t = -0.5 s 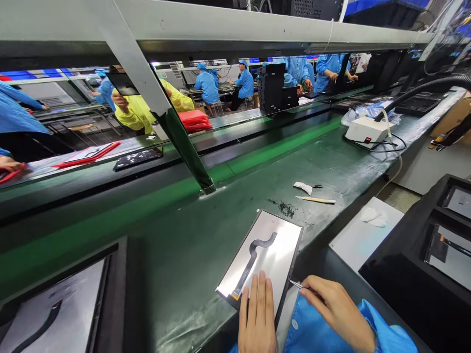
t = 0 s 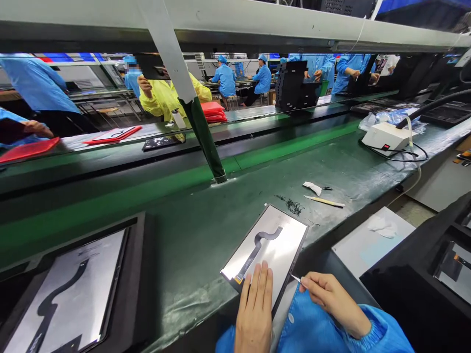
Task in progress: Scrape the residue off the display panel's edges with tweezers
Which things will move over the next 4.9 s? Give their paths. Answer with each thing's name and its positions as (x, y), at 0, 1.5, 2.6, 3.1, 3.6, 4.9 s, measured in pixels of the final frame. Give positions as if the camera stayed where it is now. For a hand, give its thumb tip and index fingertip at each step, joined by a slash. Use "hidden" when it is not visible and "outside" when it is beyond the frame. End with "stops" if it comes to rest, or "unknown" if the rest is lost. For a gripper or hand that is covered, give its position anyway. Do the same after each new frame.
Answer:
metal tweezers: (300, 280) (303, 278) (306, 274) (307, 273) (308, 269) (311, 262)
left hand: (258, 304)/(271, 271) (253, 312)/(271, 271) (254, 315)/(271, 270) stops
right hand: (299, 275)/(301, 294) (302, 273)/(304, 291) (306, 266)/(306, 286) (307, 265)/(307, 285) (308, 261)/(308, 280) (310, 254)/(310, 272)

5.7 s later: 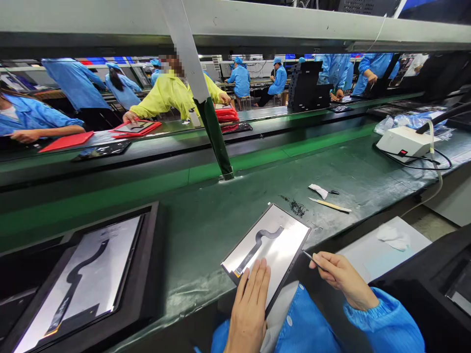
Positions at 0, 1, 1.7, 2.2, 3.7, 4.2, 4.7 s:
metal tweezers: (313, 259) (316, 253) (320, 246) (322, 245) (293, 292) (294, 289) (299, 283)
left hand: (248, 313)/(269, 268) (249, 313)/(270, 268) (248, 313)/(270, 268) (253, 306)/(270, 267) (276, 276)/(283, 283) (273, 270)/(282, 252) (274, 270)/(281, 250)
right hand: (313, 252)/(310, 269) (316, 245)/(314, 262) (320, 239)/(318, 254) (322, 239)/(318, 255) (293, 286)/(296, 301) (294, 283)/(292, 301) (299, 276)/(297, 294)

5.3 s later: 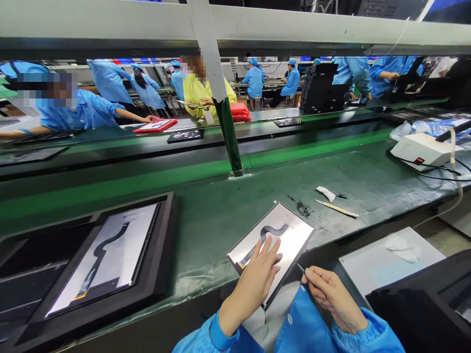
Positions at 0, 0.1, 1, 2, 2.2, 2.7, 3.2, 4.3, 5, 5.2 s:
metal tweezers: (306, 274) (307, 273) (317, 250) (331, 243) (333, 252) (304, 296) (299, 289) (296, 293) (297, 290) (294, 287)
left hand: (277, 265)/(285, 246) (277, 266)/(286, 246) (282, 240)/(286, 245) (309, 195)/(307, 194) (300, 200)/(307, 189) (278, 312)/(281, 258) (257, 290)/(277, 268) (252, 296)/(284, 278) (253, 298)/(284, 274) (248, 300)/(275, 262)
right hand: (307, 266)/(303, 284) (307, 265)/(304, 282) (313, 249)/(312, 255) (336, 248)/(331, 253) (336, 257)/(330, 261) (302, 295)/(297, 297) (301, 291)/(295, 293) (294, 287)/(295, 301) (295, 290)/(302, 309) (295, 285)/(298, 304)

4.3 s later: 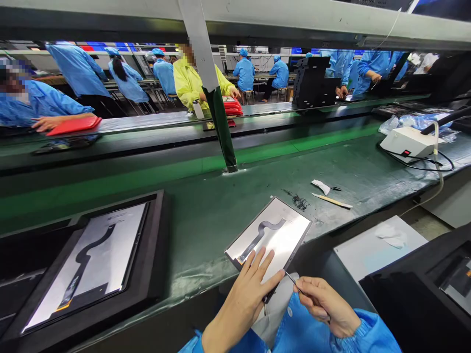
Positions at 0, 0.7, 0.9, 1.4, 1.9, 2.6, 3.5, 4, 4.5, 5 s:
left hand: (251, 290)/(283, 270) (253, 292)/(283, 267) (248, 294)/(274, 256) (247, 293)/(273, 253) (246, 296)/(273, 254) (248, 293)/(277, 257) (256, 281)/(288, 269) (248, 288)/(274, 255) stops
right hand: (294, 278)/(295, 292) (295, 281)/(301, 299) (294, 276)/(297, 294) (299, 269)/(297, 286) (297, 281)/(295, 292) (296, 280)/(298, 297) (290, 280)/(300, 294) (294, 274)/(294, 290) stops

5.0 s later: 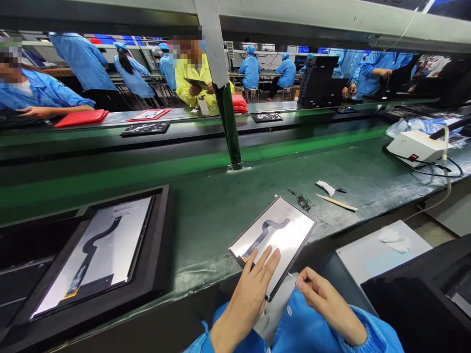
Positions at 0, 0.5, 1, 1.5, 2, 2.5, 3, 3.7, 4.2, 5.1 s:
metal tweezers: (297, 279) (297, 281) (296, 280) (301, 274) (302, 271) (306, 267) (319, 250) (318, 253) (302, 286) (299, 285)
left hand: (251, 289)/(279, 254) (251, 292)/(279, 254) (251, 292)/(279, 253) (250, 290)/(279, 253) (270, 292)/(283, 257) (298, 253)/(296, 261) (301, 220)/(301, 232) (293, 199)/(299, 194) (273, 300)/(280, 261) (260, 286)/(279, 261)
right hand: (297, 277)/(300, 292) (296, 279)/(301, 292) (296, 278)/(302, 294) (302, 270)/(302, 287) (303, 272)/(306, 285) (304, 270)/(304, 275) (322, 256)/(319, 256) (321, 261)/(315, 260) (302, 288)/(294, 288) (298, 284)/(296, 295)

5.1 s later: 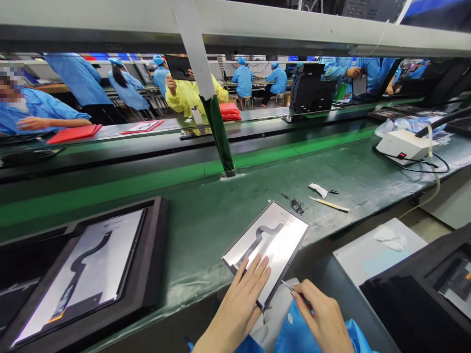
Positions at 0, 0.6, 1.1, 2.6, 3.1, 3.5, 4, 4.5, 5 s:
metal tweezers: (294, 291) (293, 296) (293, 294) (295, 294) (294, 295) (292, 298) stops
left hand: (255, 295)/(273, 268) (284, 299)/(290, 291) (285, 286)/(288, 283) (285, 289)/(289, 290) (284, 288)/(289, 292) (285, 290)/(288, 292) (285, 291)/(286, 291) (284, 290)/(286, 294) (283, 291)/(286, 296)
right hand: (294, 291)/(292, 303) (291, 290)/(290, 301) (291, 288)/(299, 307) (291, 299)/(299, 314) (291, 298)/(301, 315) (294, 296)/(299, 313) (292, 301)/(299, 313) stops

